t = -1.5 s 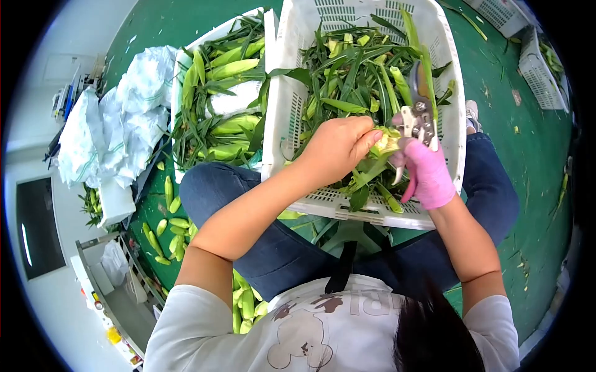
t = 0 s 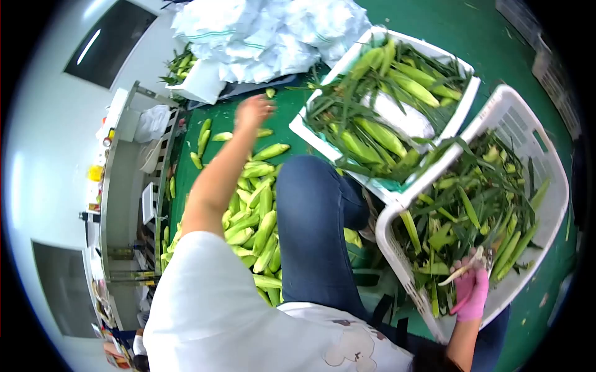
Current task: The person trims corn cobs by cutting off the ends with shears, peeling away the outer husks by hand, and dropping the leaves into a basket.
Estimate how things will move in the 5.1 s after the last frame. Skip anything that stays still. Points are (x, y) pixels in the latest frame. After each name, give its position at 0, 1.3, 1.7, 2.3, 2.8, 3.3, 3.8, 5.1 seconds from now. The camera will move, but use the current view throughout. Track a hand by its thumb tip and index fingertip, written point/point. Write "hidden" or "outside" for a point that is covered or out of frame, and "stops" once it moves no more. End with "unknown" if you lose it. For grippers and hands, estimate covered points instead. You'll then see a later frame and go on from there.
pruning shears: (478, 261) (500, 261) (524, 266) (499, 270) (503, 273) (506, 271) (490, 284) (524, 291)
green corn cob: hidden (498, 226) (496, 243) (493, 249) (500, 217) (481, 237) (469, 252) (493, 268)
left hand: (257, 98)/(266, 95) (473, 243)/(475, 222) (471, 251)/(492, 225) (479, 228)/(512, 234) (494, 239)/(496, 212) (486, 254)/(484, 236) (483, 258)/(458, 267) (473, 292)/(492, 255)
right hand: (479, 264)/(474, 252) (490, 268)/(493, 262) (515, 266)/(515, 253) (484, 287)/(492, 266) (486, 283)/(506, 260) (489, 292)/(490, 278) (475, 305)/(478, 288) (506, 295)/(511, 279)

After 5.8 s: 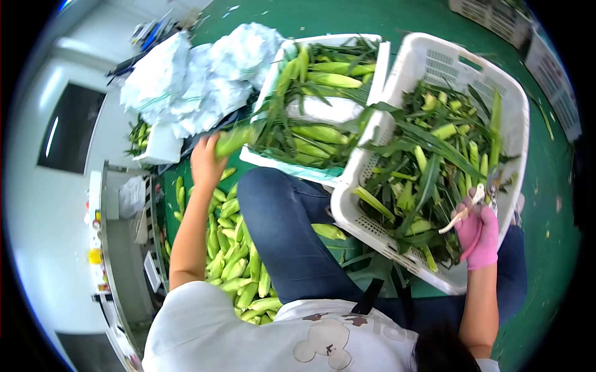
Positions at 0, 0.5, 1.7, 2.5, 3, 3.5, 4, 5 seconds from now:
pruning shears: (484, 197) (448, 188) (485, 199) (494, 178) (515, 179) (464, 198) (454, 209) (500, 209)
green corn cob: hidden hidden (440, 167) (440, 178) (433, 204) (440, 165) (420, 193) (466, 196)
left hand: (223, 155)/(220, 134) (205, 170)/(203, 161) (421, 194)/(418, 169) (420, 200)/(420, 166) (400, 206)/(434, 184) (423, 157)/(436, 147) (440, 197)/(440, 185) (454, 199)/(446, 177)
right hand: (479, 206)/(470, 190) (456, 189)/(438, 187) (471, 217)/(490, 180) (478, 182)/(475, 174) (499, 190)/(502, 174) (445, 222)/(443, 187) (436, 230)/(455, 194) (470, 217)/(477, 196)

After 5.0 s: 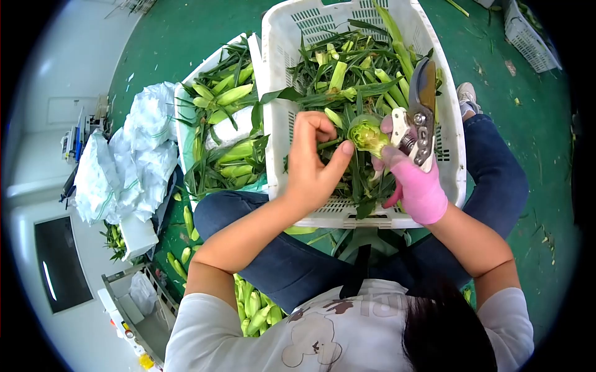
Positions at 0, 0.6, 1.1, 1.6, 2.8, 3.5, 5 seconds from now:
pruning shears: (419, 123) (409, 105) (371, 148) (363, 143) (382, 127) (389, 120) (383, 125)
green corn cob: (367, 136) (342, 144) (143, 240) hidden hidden hidden hidden
green corn cob: hidden (198, 149) (198, 149) (198, 149) (199, 152) (320, 98) (356, 128)
left hand: (355, 147)/(335, 131) (311, 131)/(342, 156) (157, 251)/(166, 246) (163, 229)/(159, 224) (215, 161)/(200, 168) (300, 142)/(302, 108) (331, 144)/(333, 121)
right hand: (385, 154)/(382, 127) (393, 139)/(376, 118) (363, 172)/(357, 152) (360, 155)/(355, 145) (381, 143)/(373, 136) (383, 145)/(386, 103) (382, 157)/(380, 135)

